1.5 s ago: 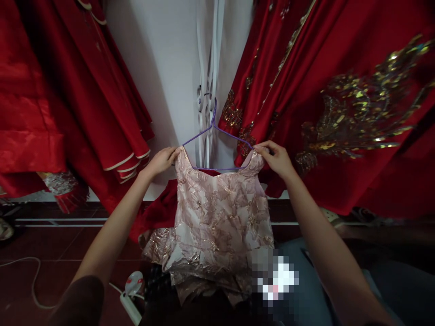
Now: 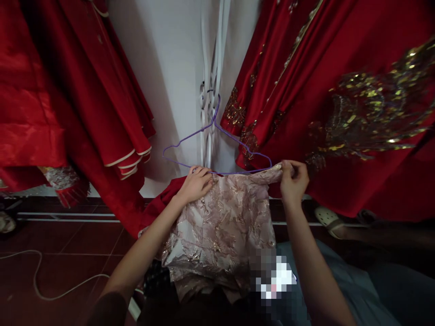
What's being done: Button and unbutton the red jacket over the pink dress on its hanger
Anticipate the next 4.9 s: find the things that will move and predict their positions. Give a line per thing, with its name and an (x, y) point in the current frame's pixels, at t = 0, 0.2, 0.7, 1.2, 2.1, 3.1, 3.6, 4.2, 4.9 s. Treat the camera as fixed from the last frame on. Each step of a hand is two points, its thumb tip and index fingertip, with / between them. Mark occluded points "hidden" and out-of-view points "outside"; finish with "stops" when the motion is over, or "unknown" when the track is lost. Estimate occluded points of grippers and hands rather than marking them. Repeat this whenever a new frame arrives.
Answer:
red jacket: (160, 201) (160, 201) (160, 201) (160, 201) (160, 201) (161, 184) (178, 176) (171, 173) (212, 157)
left hand: (212, 182)/(212, 183) (210, 182)/(209, 184) (216, 183)/(216, 185) (179, 165)/(181, 166) (174, 150)/(177, 150) (169, 144)/(166, 150) (203, 136)/(199, 140) (189, 140)/(191, 143) (191, 148)/(187, 151)
right hand: (288, 164)/(285, 163) (290, 162)/(287, 162) (259, 145)/(258, 146) (252, 143)/(253, 145) (254, 139)/(255, 142) (252, 141)/(253, 143) (245, 139)/(250, 148) (218, 164)/(216, 168) (280, 147)/(272, 141)

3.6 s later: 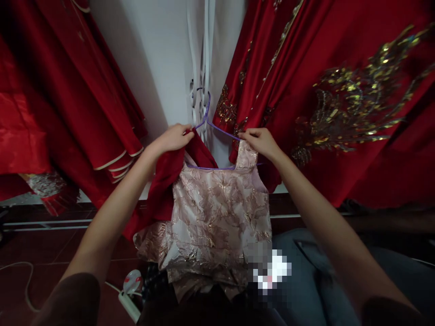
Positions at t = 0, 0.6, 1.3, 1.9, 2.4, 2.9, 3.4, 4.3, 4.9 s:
red jacket: (167, 177) (162, 173) (205, 155) (210, 157) (208, 158) (207, 159) (208, 175) stops
pink brocade dress: (217, 225) (200, 252) stops
left hand: (195, 135)/(191, 139) (180, 139)/(183, 142) (183, 147)/(180, 150) (184, 150)/(183, 153) (185, 150)/(184, 153) (190, 150)/(189, 154) (203, 178)/(201, 169) (207, 176)/(208, 174) (204, 186)/(205, 169)
right hand: (237, 136)/(242, 145) (211, 163)/(210, 166) (271, 142)/(263, 137) (250, 146)/(253, 141) (236, 132)/(237, 129) (224, 157)/(226, 158) (210, 177)/(212, 168) (212, 173)/(208, 167) (213, 176)/(220, 162)

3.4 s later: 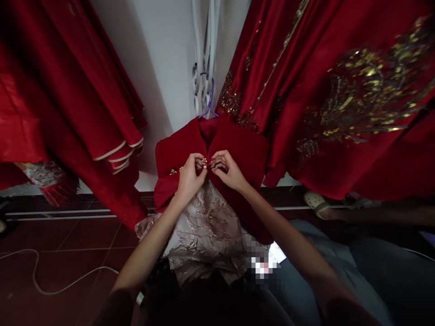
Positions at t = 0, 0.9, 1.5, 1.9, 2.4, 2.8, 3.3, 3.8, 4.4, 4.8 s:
left hand: (205, 169)/(203, 160) (210, 167)/(210, 165) (206, 177)/(207, 161) (180, 186)/(178, 176) (224, 199)/(222, 184) (201, 178)/(202, 179) (192, 181)/(192, 179) (198, 184)/(200, 180) (178, 177)/(174, 175) (175, 174)/(174, 172)
right hand: (212, 168)/(215, 160) (214, 164)/(211, 158) (215, 167)/(222, 153) (227, 182)/(225, 180) (237, 178)/(230, 180) (219, 186)/(217, 182) (193, 188)/(195, 177) (199, 185)/(200, 179) (205, 183)/(203, 180) (196, 177)/(197, 174)

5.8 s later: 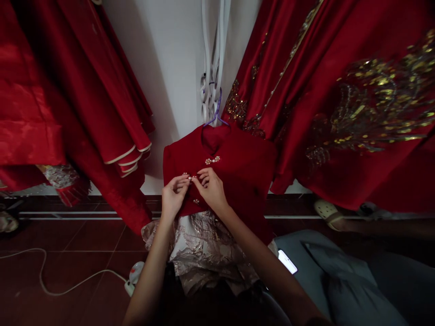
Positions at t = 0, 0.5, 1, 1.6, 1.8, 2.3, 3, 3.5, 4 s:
left hand: (190, 185)/(188, 179) (189, 207)/(188, 207) (191, 219)/(195, 214) (195, 215)/(197, 210) (194, 215)/(196, 213) (196, 214)/(195, 207) (195, 213)/(198, 207) (192, 211)/(192, 207) (198, 212)/(197, 211)
right hand: (197, 180)/(199, 176) (213, 215)/(213, 207) (214, 214)/(217, 211) (203, 208)/(206, 205) (202, 209)/(206, 206) (198, 207)/(201, 205) (203, 207)/(201, 202) (214, 200)/(212, 199) (203, 210)/(204, 208)

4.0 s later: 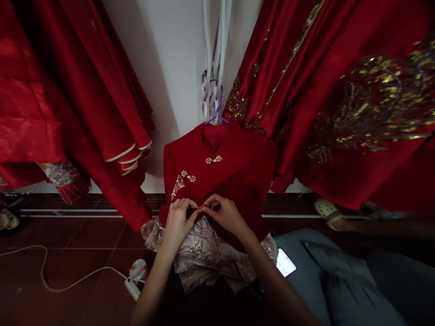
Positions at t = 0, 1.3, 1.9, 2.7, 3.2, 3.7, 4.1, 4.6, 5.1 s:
red jacket: (217, 177) (220, 179) (221, 181) (224, 183) (217, 147) (166, 197) (165, 202) stops
pink brocade dress: (207, 252) (207, 252) (207, 252) (207, 252) (207, 252) (227, 220) (226, 221) (226, 219) (223, 224)
left hand: (199, 211)/(197, 209) (211, 167)/(213, 164) (219, 164)/(219, 162) (190, 150)/(193, 135) (171, 147)/(170, 138) (176, 180)/(176, 179) (181, 145)/(182, 138) (171, 148)/(171, 153) (199, 166)/(203, 166)
right hand: (203, 208)/(204, 206) (229, 229)/(228, 223) (229, 228)/(228, 224) (209, 142)/(224, 140) unknown

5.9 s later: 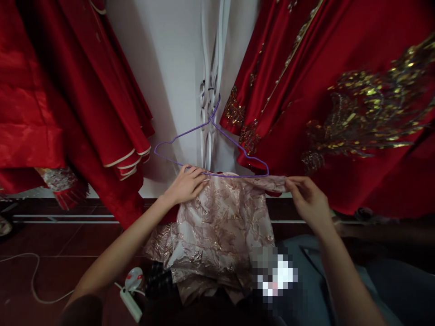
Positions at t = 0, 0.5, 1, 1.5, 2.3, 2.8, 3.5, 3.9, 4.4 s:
red jacket: (169, 216) (169, 216) (169, 216) (169, 216) (169, 216) (164, 207) (165, 178) (184, 175) (174, 174)
purple wire hanger: (212, 128) (212, 128) (223, 128) (224, 127) (220, 129) (220, 128) (222, 128) (221, 128) (218, 127)
left hand: (206, 184)/(207, 183) (218, 186)/(219, 185) (175, 161)/(174, 161) (168, 168)/(168, 168) (163, 148)/(170, 152) (175, 194)/(174, 190) (184, 127)/(183, 130) (200, 136)/(195, 142) (189, 142)/(193, 146)
right hand: (288, 183)/(287, 181) (270, 148)/(267, 148) (260, 138)/(263, 139) (262, 135)/(265, 135) (250, 146)/(253, 147) (249, 146)/(253, 147) (254, 146)/(256, 146) (253, 136)/(257, 144) (218, 167)/(217, 171)

